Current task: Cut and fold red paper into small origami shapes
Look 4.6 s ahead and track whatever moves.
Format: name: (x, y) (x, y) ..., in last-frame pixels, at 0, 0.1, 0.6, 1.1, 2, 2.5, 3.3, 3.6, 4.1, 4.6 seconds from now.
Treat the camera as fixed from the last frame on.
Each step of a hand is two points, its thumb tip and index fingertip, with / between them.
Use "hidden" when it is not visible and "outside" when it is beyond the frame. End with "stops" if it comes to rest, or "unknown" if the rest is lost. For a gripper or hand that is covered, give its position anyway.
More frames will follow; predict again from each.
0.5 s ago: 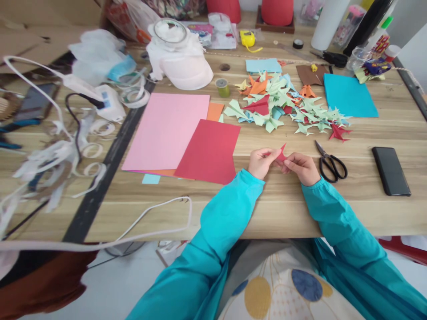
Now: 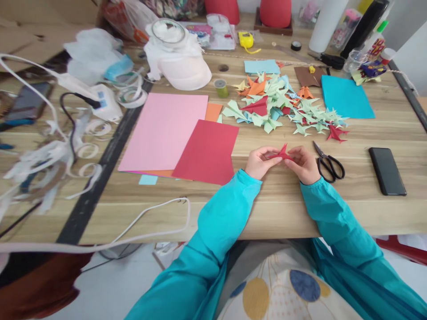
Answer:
left hand: (286, 160)/(281, 152) (287, 162)/(282, 154) (286, 160)/(282, 153) (284, 153)/(282, 149) (285, 149)/(282, 149) (285, 150)/(281, 150) (282, 152)/(280, 150) (284, 151)/(282, 149) (282, 149)/(283, 146) (279, 148)/(283, 147)
right hand: (285, 161)/(289, 155) (284, 161)/(290, 150) (284, 160)/(285, 155) (282, 152)/(284, 144) (282, 151)/(284, 150) (281, 152)/(285, 150) (283, 152)/(287, 152) (283, 151)/(286, 150) stops

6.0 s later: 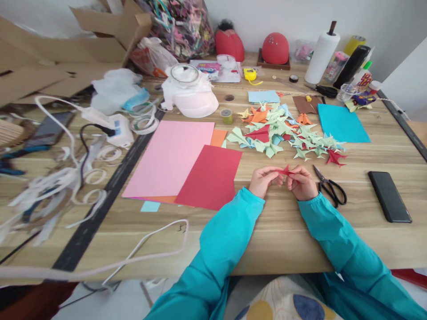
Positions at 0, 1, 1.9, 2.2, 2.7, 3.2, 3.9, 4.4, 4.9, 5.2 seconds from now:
left hand: (281, 173)/(282, 170) (283, 171)/(273, 163) (287, 176)/(276, 164) (287, 175)/(276, 165) (287, 177)/(277, 165) (287, 175)/(278, 165) (285, 174)/(274, 162) (284, 173)/(276, 162) stops
right hand: (290, 174)/(293, 175) (289, 175)/(289, 176) (287, 176)/(288, 173) (288, 176)/(287, 173) (287, 174)/(289, 173) (286, 174)/(291, 171) (284, 175)/(286, 165) (285, 175)/(286, 176) stops

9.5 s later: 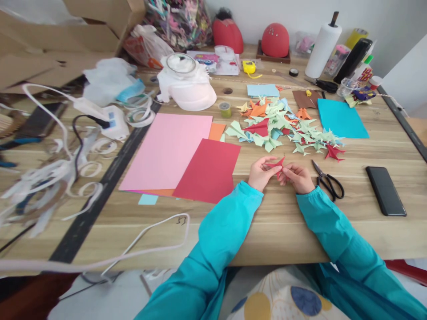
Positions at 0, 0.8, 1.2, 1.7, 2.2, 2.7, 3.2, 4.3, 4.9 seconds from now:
small red origami star: (279, 165) (279, 164) (280, 167) (282, 166) (283, 170) (284, 169) (284, 167) (288, 159) (280, 161)
left hand: (284, 168)/(277, 159) (284, 169)/(277, 160) (285, 172)/(278, 161) (285, 171)/(279, 160) (287, 174)/(282, 161) (287, 172)/(281, 162) (285, 170)/(279, 160) (270, 157)/(270, 154) (279, 164)/(277, 159)
right hand: (283, 170)/(281, 172) (284, 167)/(284, 174) (283, 168)/(284, 176) (286, 166)/(286, 175) (284, 168)/(286, 181) (281, 171)/(285, 182) (288, 165)/(287, 179) (290, 165)/(292, 174) (282, 174)/(287, 180)

